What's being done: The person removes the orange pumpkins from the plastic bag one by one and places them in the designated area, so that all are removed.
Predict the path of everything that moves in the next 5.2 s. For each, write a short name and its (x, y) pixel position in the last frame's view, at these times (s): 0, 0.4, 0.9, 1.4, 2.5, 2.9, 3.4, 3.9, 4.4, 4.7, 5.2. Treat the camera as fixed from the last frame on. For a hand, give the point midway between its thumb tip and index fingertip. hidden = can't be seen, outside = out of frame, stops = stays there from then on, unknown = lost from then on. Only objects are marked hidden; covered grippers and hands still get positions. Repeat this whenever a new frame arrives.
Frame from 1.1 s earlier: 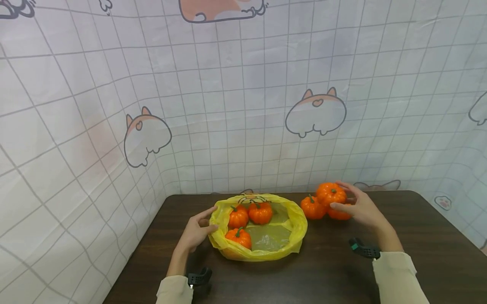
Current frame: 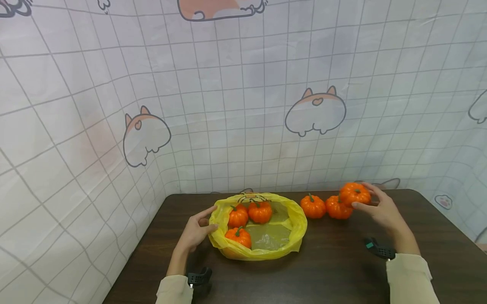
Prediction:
small orange pumpkin: (355, 195) (360, 197) (366, 201) (368, 207) stops
right hand: (352, 190) (357, 192) (363, 195) (366, 201) (364, 202) unknown

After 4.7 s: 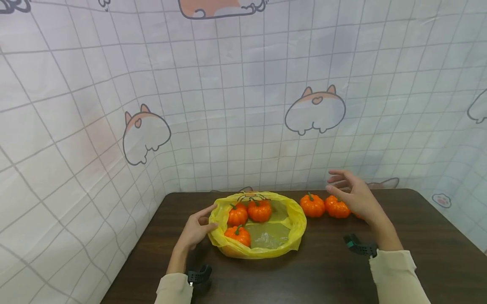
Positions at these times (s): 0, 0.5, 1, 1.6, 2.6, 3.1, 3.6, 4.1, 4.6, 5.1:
small orange pumpkin: (237, 237) (237, 237) (237, 237) (237, 237) (237, 237) (237, 237) (238, 236) (242, 232) (246, 227) (248, 220)
right hand: (323, 178) (286, 190) (259, 212) (249, 223) (241, 228) (240, 229) (241, 229) (244, 223) (248, 216) (252, 212)

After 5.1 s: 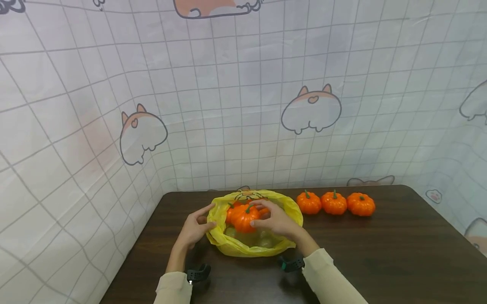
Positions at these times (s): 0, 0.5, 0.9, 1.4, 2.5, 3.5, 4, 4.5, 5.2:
small orange pumpkin: (246, 219) (257, 213) (275, 211) (299, 206) (319, 205) (319, 217) (323, 220) stops
right hand: (249, 210) (260, 206) (278, 205) (302, 200) (321, 198) (320, 210) (323, 213) (327, 213) (327, 214)

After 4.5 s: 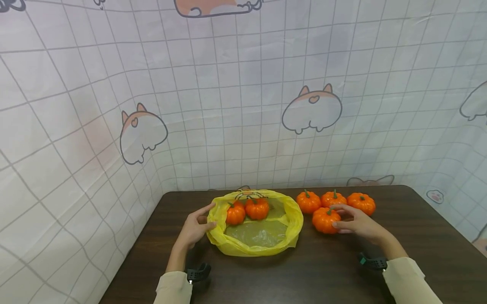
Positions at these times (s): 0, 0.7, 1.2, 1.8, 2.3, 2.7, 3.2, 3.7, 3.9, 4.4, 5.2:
right hand: (327, 213) (327, 214) (327, 214) (329, 211) (318, 198) (280, 219) (263, 215) (259, 205) (257, 204) (258, 206) (259, 210)

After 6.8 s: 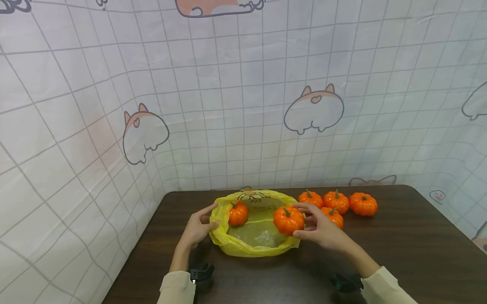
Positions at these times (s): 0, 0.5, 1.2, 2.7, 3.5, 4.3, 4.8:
small orange pumpkin: (288, 220) (297, 220) (318, 210) (358, 208) (359, 219) stops
right hand: (290, 216) (299, 215) (320, 205) (357, 205) (357, 214) stops

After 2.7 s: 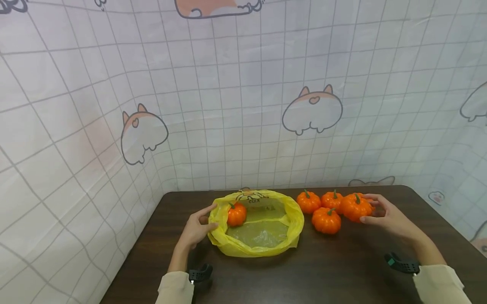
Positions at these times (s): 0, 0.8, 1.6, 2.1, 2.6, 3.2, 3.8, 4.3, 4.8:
small orange pumpkin: (356, 208) (357, 218) stops
right hand: (355, 204) (356, 213) (354, 216) (354, 217) (355, 216) (355, 216) (359, 213) (340, 203) (278, 218)

